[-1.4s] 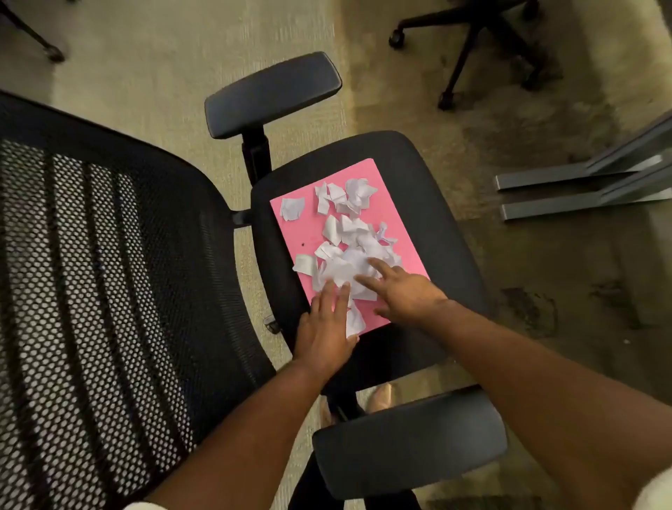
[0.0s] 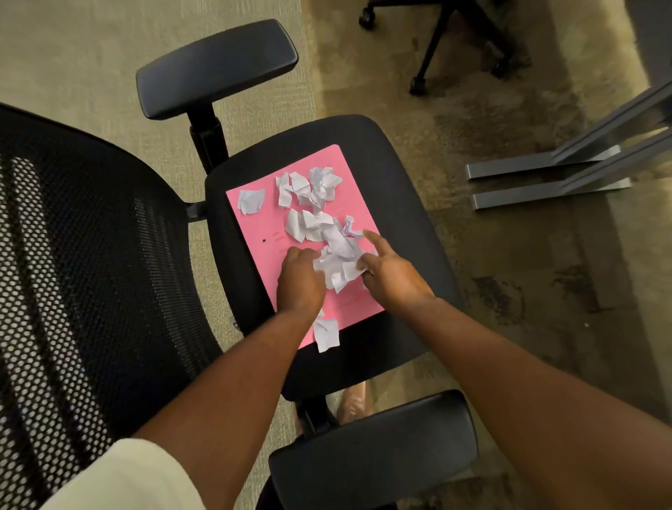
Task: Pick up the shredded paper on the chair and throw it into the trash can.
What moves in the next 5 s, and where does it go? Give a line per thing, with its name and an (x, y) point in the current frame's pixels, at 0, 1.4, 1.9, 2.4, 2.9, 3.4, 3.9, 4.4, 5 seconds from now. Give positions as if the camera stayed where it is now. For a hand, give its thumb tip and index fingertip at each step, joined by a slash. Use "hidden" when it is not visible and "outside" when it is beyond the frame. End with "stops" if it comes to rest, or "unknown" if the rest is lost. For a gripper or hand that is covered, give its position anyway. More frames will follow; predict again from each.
bunch of white paper scraps: (320, 267) (318, 268) (414, 329) outside outside outside outside outside outside
bunch of white paper scraps: (344, 261) (400, 277) (502, 360) outside outside outside outside outside outside
left hand: (319, 272)/(316, 254) (289, 263)/(295, 245) (388, 311)/(397, 299) outside outside outside outside outside outside
right hand: (369, 274)/(361, 271) (433, 309)/(424, 293) (527, 403)/(515, 384) outside outside outside outside outside outside

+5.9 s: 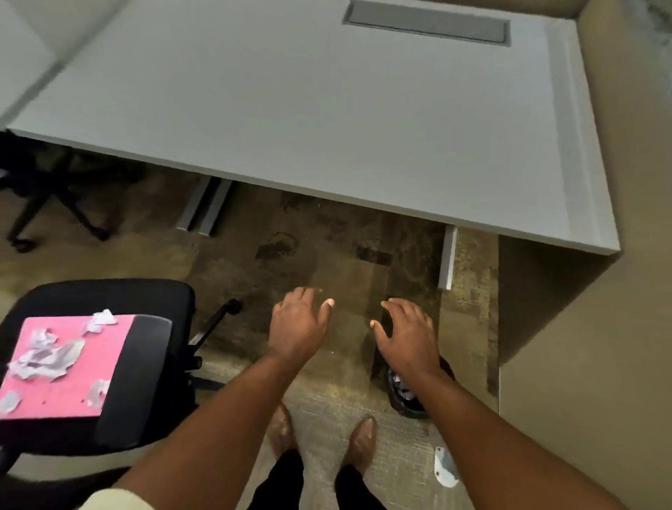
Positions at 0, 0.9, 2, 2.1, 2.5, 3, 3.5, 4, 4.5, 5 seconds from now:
bunch of white paper scraps: (58, 360) (58, 360) (58, 360) (58, 360) (58, 360) (74, 352) (78, 352) (75, 335) (158, 301) (294, 314)
bunch of white paper scraps: (101, 321) (101, 321) (101, 321) (95, 325) (107, 327) (116, 326) (106, 321) (98, 294) (207, 272) (345, 300)
left hand: (324, 298)/(314, 290) (76, 296)/(76, 292) (124, 379)/(81, 377) (117, 385)/(83, 378) (92, 391)/(98, 386) (73, 361)/(61, 360) (76, 363)/(70, 366) (68, 347)/(65, 345) (148, 319)/(149, 316) (286, 326)/(286, 327)
right hand: (370, 320)/(381, 301) (140, 295)/(150, 274) (87, 333)/(72, 319) (89, 336)/(71, 325) (108, 323)/(101, 328) (114, 324)/(109, 329) (100, 324)/(94, 327) (93, 300)/(90, 299) (203, 286)/(198, 280) (346, 315)/(342, 308)

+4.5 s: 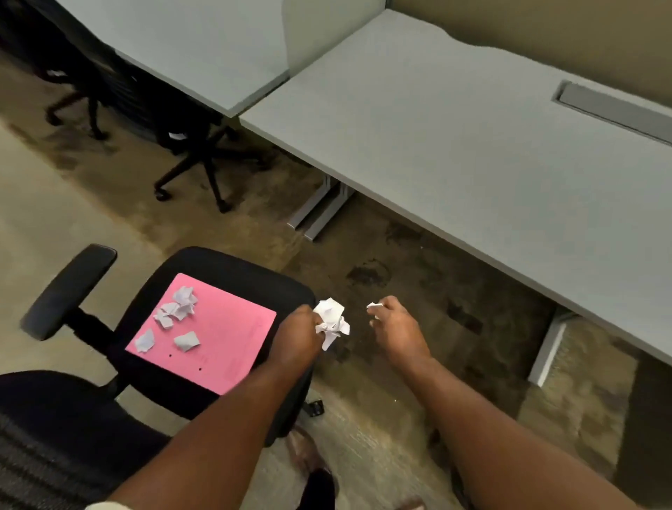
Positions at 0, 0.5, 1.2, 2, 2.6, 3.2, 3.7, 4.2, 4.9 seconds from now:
bunch of white paper scraps: (331, 321) (458, 388) (567, 497) (515, 487) (542, 486) hidden hidden hidden hidden
bunch of white paper scraps: (375, 307) (507, 391) outside (522, 501) (551, 494) hidden hidden hidden hidden
left hand: (319, 335)/(319, 331) (447, 397)/(445, 398) (553, 491)/(554, 487) (502, 484)/(517, 483) (531, 475)/(538, 469) (556, 443)/(552, 418) (453, 378)/(446, 352) (299, 327)/(290, 300) (146, 337)/(111, 317)
right hand: (377, 323)/(370, 314) (514, 413)/(507, 401) outside (521, 504)/(523, 490) (557, 505)/(560, 487) (592, 457)/(597, 434) (490, 377)/(495, 349) (337, 312)/(342, 286) (177, 301)/(180, 266)

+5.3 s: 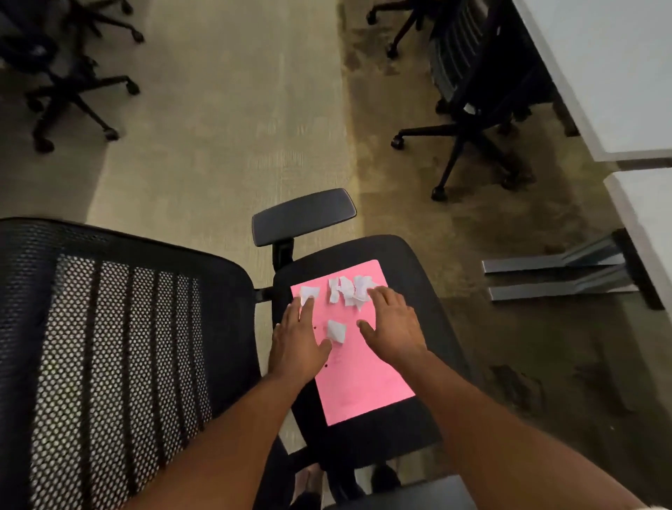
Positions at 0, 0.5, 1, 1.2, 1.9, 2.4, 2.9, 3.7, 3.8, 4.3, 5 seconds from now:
bunch of white paper scraps: (309, 294) (309, 294) (329, 297) (342, 300) (359, 318) (408, 357) outside outside outside outside outside
bunch of white paper scraps: (356, 290) (356, 290) (353, 301) (356, 310) (380, 342) (430, 404) outside outside outside outside outside
left hand: (330, 337)/(307, 296) (341, 334)/(315, 288) (342, 328)/(341, 297) (339, 328)/(341, 310) (345, 339)/(350, 335) (386, 379)/(390, 369) outside outside outside outside outside
right hand: (357, 320)/(369, 288) (353, 312)/(348, 278) (364, 312)/(350, 296) (366, 316)/(358, 304) (391, 347)/(391, 337) (441, 416)/(439, 405) outside outside outside outside outside

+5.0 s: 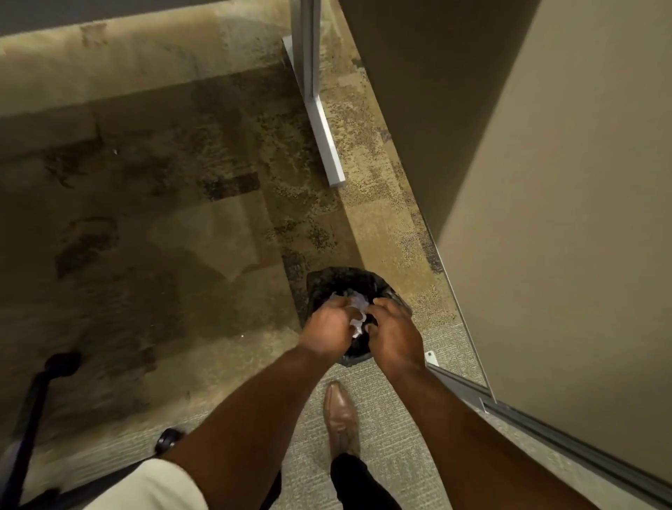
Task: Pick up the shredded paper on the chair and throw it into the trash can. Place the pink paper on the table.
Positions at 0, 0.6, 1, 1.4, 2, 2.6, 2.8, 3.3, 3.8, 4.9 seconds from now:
left hand: (351, 327)/(359, 317) (279, 297)/(269, 280) outside unknown
right hand: (375, 330)/(369, 306) (340, 295)/(342, 260) (101, 278)/(116, 202) outside unknown

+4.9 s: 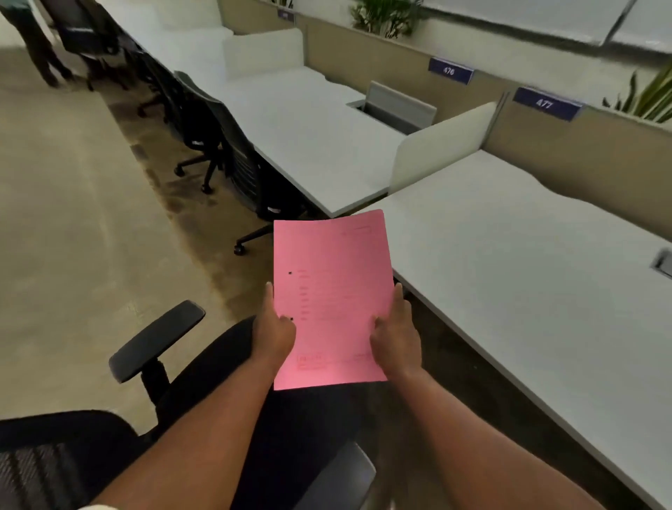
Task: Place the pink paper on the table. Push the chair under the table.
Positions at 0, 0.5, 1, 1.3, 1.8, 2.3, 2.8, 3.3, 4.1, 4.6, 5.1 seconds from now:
pink paper folder: (332, 300) (466, 267) (587, 247) (615, 244) (608, 240) (599, 245) (607, 239) stops
left hand: (285, 320)/(272, 282) (426, 272)/(417, 237) (538, 239)/(533, 212) (572, 227)/(571, 210) (572, 216)/(569, 206) (566, 223)/(563, 214) (573, 220)/(571, 212) (580, 222)/(584, 217) (480, 271)/(485, 261) (306, 323)/(316, 311) (101, 431)/(120, 414)
right hand: (378, 313)/(396, 284) (522, 287)/(553, 259) (646, 280)/outside (671, 272)/outside (647, 262)/outside (632, 267)/(651, 265) (636, 260)/(650, 263) (646, 255)/(654, 255) (576, 297)/(586, 289) (410, 384)/(428, 370) outside

